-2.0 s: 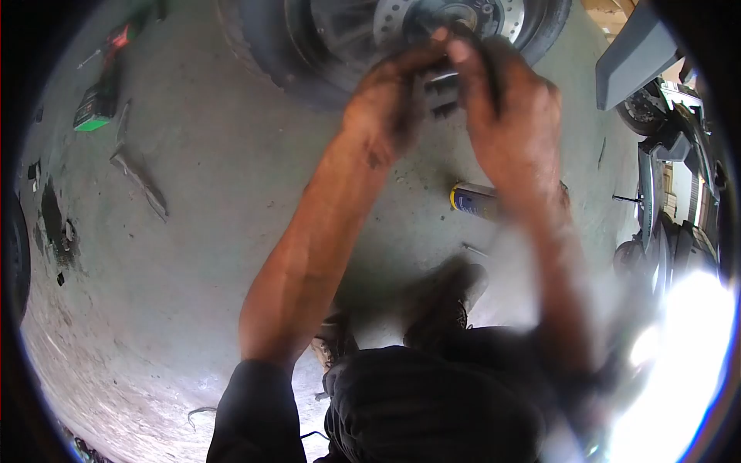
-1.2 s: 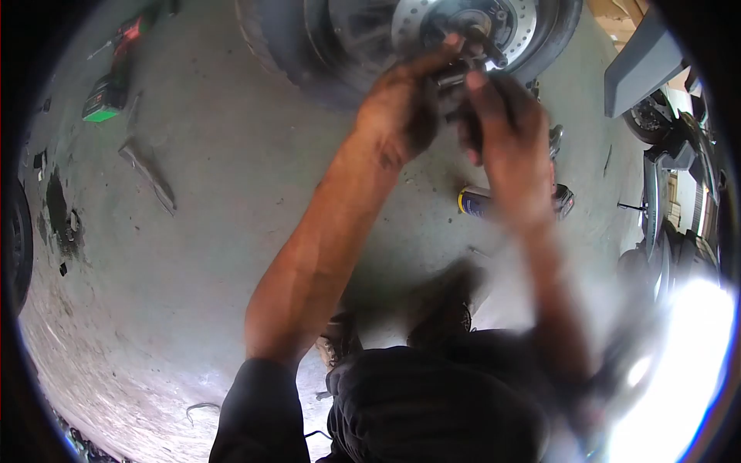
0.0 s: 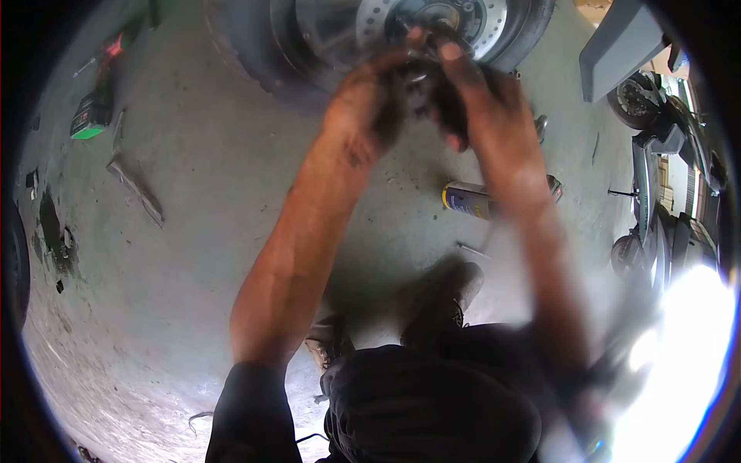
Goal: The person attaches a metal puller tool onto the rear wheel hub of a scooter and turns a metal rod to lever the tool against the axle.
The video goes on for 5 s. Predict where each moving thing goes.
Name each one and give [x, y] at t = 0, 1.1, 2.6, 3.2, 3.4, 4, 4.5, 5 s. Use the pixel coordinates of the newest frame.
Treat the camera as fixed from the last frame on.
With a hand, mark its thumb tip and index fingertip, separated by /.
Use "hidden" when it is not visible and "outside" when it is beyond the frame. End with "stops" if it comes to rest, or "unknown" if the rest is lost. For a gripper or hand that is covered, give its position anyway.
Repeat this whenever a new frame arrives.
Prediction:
L-shaped metal hex key: [420, 74] [422, 77] [507, 51] [513, 39] [516, 43] [499, 35] [499, 34] [500, 47]
left hand: [410, 34]/[431, 35] [419, 26]/[437, 34] [489, 28]/[514, 43] [494, 25]/[510, 36] [487, 21]/[510, 39] [486, 27]/[502, 41] [488, 24]/[506, 39] [491, 21]/[505, 30]
right hand: [441, 53]/[434, 87] [425, 60]/[421, 70] [516, 45]/[507, 61] [544, 36]/[527, 55] [538, 47]/[544, 51] [498, 49]/[515, 42] [521, 55]/[537, 56] [504, 64]/[517, 37]

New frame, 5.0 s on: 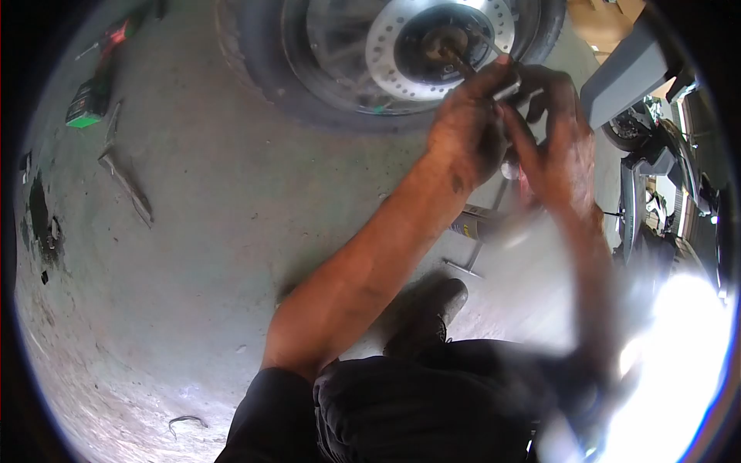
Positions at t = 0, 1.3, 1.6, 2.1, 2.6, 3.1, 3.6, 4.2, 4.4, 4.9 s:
L-shaped metal hex key: [509, 81] [511, 64] [512, 64] [508, 90] [519, 77] [502, 88] [511, 68] [499, 81] [499, 82] [520, 75]
left hand: [504, 54]/[515, 63] [499, 59]/[515, 70] [500, 57]/[511, 68] [496, 61]/[508, 68] [483, 60]/[501, 65] [489, 58]/[500, 59] stops
right hand: [511, 98]/[528, 73] [547, 74]/[524, 87] [529, 85]/[532, 79] [509, 103]/[528, 85] [525, 91]/[547, 78] [507, 91]/[522, 71] [531, 89]/[544, 86] [511, 87]/[527, 79] [511, 84]/[525, 70] [537, 84]/[549, 73]

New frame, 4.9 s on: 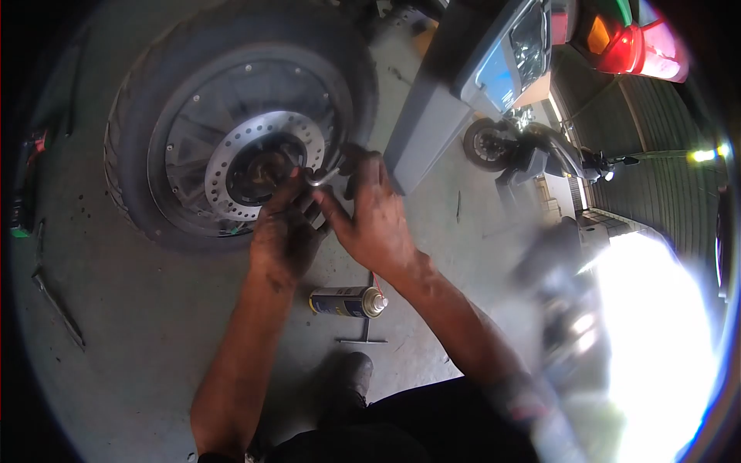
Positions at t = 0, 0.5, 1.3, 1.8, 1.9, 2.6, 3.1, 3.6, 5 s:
L-shaped metal hex key: [320, 178] [316, 178] [315, 172] [314, 169] [296, 169] [312, 178] [309, 175] stops
left hand: [291, 172]/[305, 171] [291, 173]/[307, 168] [293, 172]/[316, 159] [301, 161]/[318, 161] [284, 169]/[297, 168] [297, 167]/[317, 163] [292, 159]/[303, 166] stops
right hand: [333, 182]/[343, 166] [324, 189]/[342, 176] [320, 164]/[324, 166] [323, 198]/[328, 186] [306, 192]/[301, 200] [323, 177]/[321, 184] [315, 180]/[331, 168] [304, 190]/[325, 168] [323, 172]/[323, 198]

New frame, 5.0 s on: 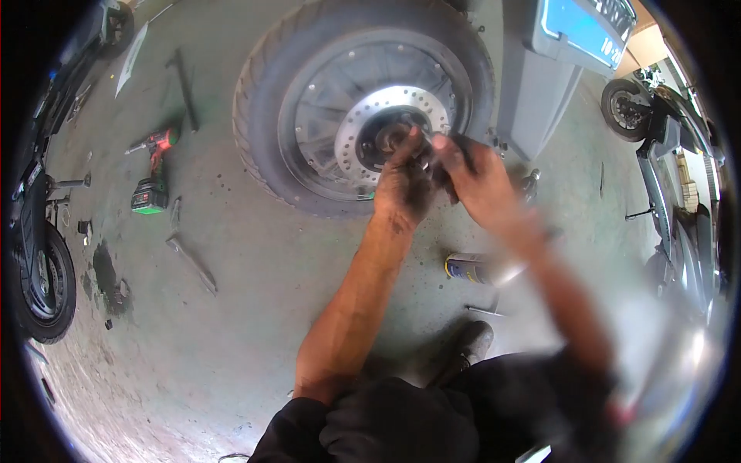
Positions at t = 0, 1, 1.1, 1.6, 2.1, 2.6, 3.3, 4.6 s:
L-shaped metal hex key: [426, 141] [471, 202] [457, 190] [455, 135] [440, 121] [450, 123] [441, 114] [445, 113]
long T-handle socket wrench: [501, 264] [501, 264] [501, 264] [501, 264] [501, 264] [508, 256] [518, 251] [539, 92]
left hand: [408, 131]/[424, 134] [478, 196]/[467, 198] [461, 184]/[452, 185] [461, 133]/[448, 131] [446, 117]/[443, 117] [447, 123]/[452, 118] [431, 118]/[450, 109] [432, 131]/[409, 79]
right hand: [436, 140]/[444, 164] [526, 262]/[527, 256] [520, 270]/[523, 262] [505, 271]/[507, 265] [503, 271]/[506, 265] [506, 268]/[508, 263] [514, 274]/[515, 274] [585, 98]/[581, 82]

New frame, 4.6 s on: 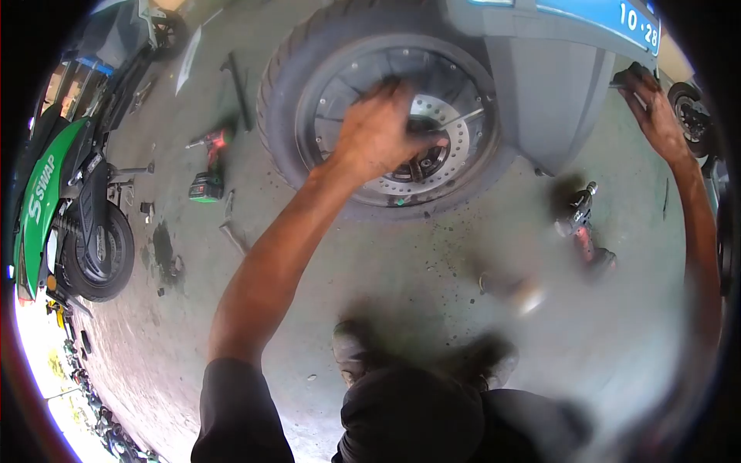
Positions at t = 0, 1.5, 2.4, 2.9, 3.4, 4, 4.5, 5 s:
L-shaped metal hex key: [454, 120] [431, 139] [422, 146] [435, 151] [444, 141] [441, 147] [442, 131] [445, 126]
long T-handle socket wrench: [579, 90] [538, 158] [484, 205] [515, 184] [533, 154] [542, 125] [540, 118] hidden
left hand: [439, 140]/[412, 85] [282, 57]/[252, 39] [311, 80]/[279, 59] [427, 151]/[423, 133] [436, 146]/[425, 123] [425, 154]/[423, 135] [423, 141]/[417, 128] [412, 140]/[420, 122]
right hand: [633, 97]/[626, 77] [573, 173]/[580, 170] [496, 226]/[498, 225] [540, 204]/[550, 205] [565, 172]/[571, 167] [586, 137]/[589, 124] [590, 137]/[593, 126] [593, 131]/[601, 122]

